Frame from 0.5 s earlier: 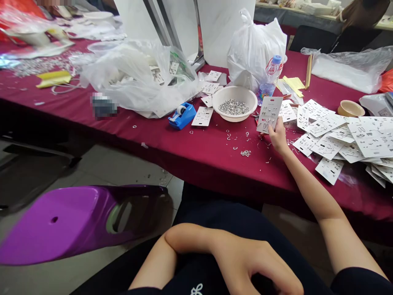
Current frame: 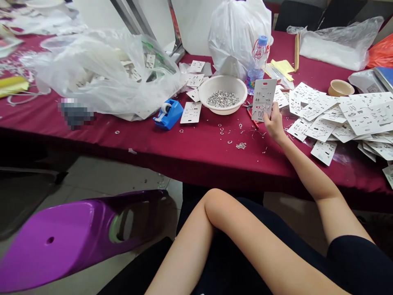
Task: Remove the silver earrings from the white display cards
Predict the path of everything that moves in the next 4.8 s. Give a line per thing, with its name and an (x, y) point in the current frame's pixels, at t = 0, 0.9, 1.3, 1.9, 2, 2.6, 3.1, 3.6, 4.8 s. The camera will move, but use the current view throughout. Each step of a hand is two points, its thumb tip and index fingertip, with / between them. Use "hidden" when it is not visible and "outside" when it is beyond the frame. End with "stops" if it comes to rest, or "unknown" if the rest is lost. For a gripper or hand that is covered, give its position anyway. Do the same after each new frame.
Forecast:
white earring display card: (263, 100) (260, 102) (258, 103) (245, 110) (244, 111) (243, 108) (242, 110) (240, 114) (246, 106)
right hand: (264, 115)/(264, 107) (260, 115)/(260, 108) (257, 116)/(258, 109) (249, 127)/(249, 121) (248, 128)/(248, 123) (244, 130)/(245, 123) (243, 131)/(243, 125) (240, 131)/(241, 122) (250, 117)/(246, 112)

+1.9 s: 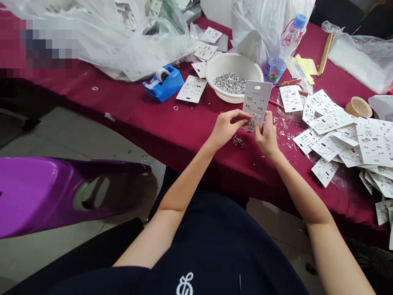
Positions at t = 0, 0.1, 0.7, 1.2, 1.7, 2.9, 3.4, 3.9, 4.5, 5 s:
white earring display card: (256, 105) (255, 105) (254, 102) (253, 103) (249, 107) (259, 100) (262, 101) (301, 89) (348, 79) (347, 83)
left hand: (248, 122)/(251, 119) (248, 123)/(250, 120) (247, 124)/(248, 126) (249, 126)/(248, 126) (242, 118)/(245, 122) (294, 235)/(291, 246) outside unknown
right hand: (255, 125)/(257, 119) (254, 126)/(255, 120) (249, 127)/(252, 119) (247, 128)/(250, 121) (244, 127)/(247, 117) (260, 115)/(257, 107) (263, 114)/(261, 107) (298, 103)/(295, 95) (333, 97)/(330, 89) (330, 99)/(327, 92)

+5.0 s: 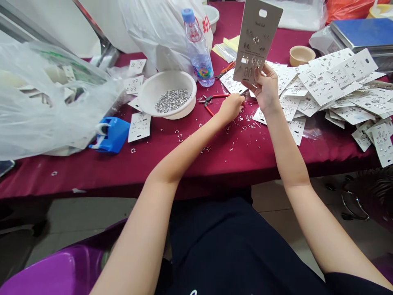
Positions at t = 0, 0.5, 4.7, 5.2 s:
right hand: (250, 66)/(250, 60) (246, 68)/(244, 64) (255, 73)/(259, 60) (254, 71)/(258, 61)

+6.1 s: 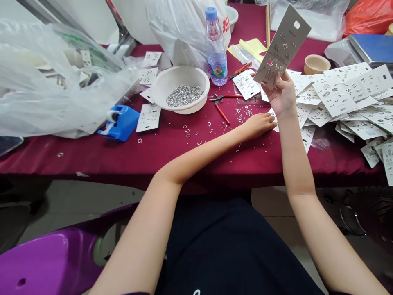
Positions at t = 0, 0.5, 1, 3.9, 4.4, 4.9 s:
white earring display card: (282, 48) (274, 45) (245, 82) (223, 113) (221, 111) (228, 102)
left hand: (271, 126)/(274, 128) (252, 111)/(256, 112) (235, 93)/(233, 99) (234, 115)/(228, 110) (230, 109)/(227, 110) (234, 112)/(235, 105)
right hand: (271, 76)/(275, 66) (260, 76)/(262, 74) (235, 106)/(241, 100) (233, 114)/(234, 109) (229, 113)/(233, 108) (228, 110)/(234, 106)

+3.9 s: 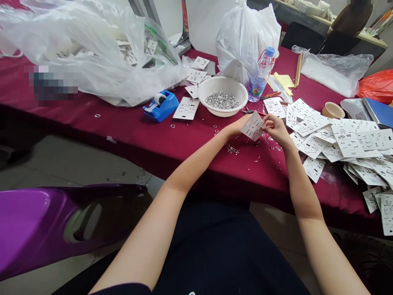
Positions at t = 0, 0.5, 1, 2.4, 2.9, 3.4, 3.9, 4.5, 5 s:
white earring display card: (253, 126) (253, 124) (262, 119) (269, 113) (271, 112) (274, 112) (270, 110) (268, 111) (270, 109)
left hand: (263, 130)/(258, 125) (262, 125)/(256, 124) (265, 129)/(266, 122) (268, 126)/(261, 122) (270, 125)/(265, 125) unknown
right hand: (261, 129)/(263, 125) (259, 128)/(263, 125) (262, 125)/(265, 124) (265, 124)/(268, 119) (264, 124)/(267, 119) (264, 123)/(264, 117) (263, 124)/(265, 118) stops

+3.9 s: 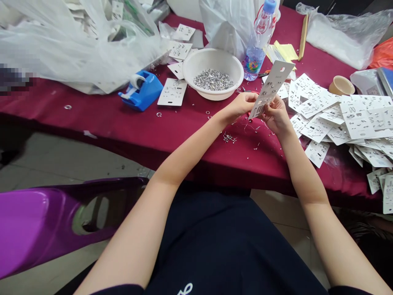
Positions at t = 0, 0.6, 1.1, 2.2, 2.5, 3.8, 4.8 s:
white earring display card: (271, 88) (268, 90) (270, 86) (337, 66) (336, 65) (303, 71) (272, 97)
left hand: (271, 106)/(265, 107) (272, 108)/(269, 110) (272, 103)/(269, 107) (261, 118)/(265, 119) (274, 126)/(278, 127) (253, 111)/(254, 109) (250, 116)/(249, 119)
right hand: (262, 106)/(264, 99) (263, 106)/(268, 103) (263, 103)/(267, 101) (303, 91)/(304, 81) (303, 92)/(309, 78) (273, 98)/(279, 94) (249, 120)/(254, 117)

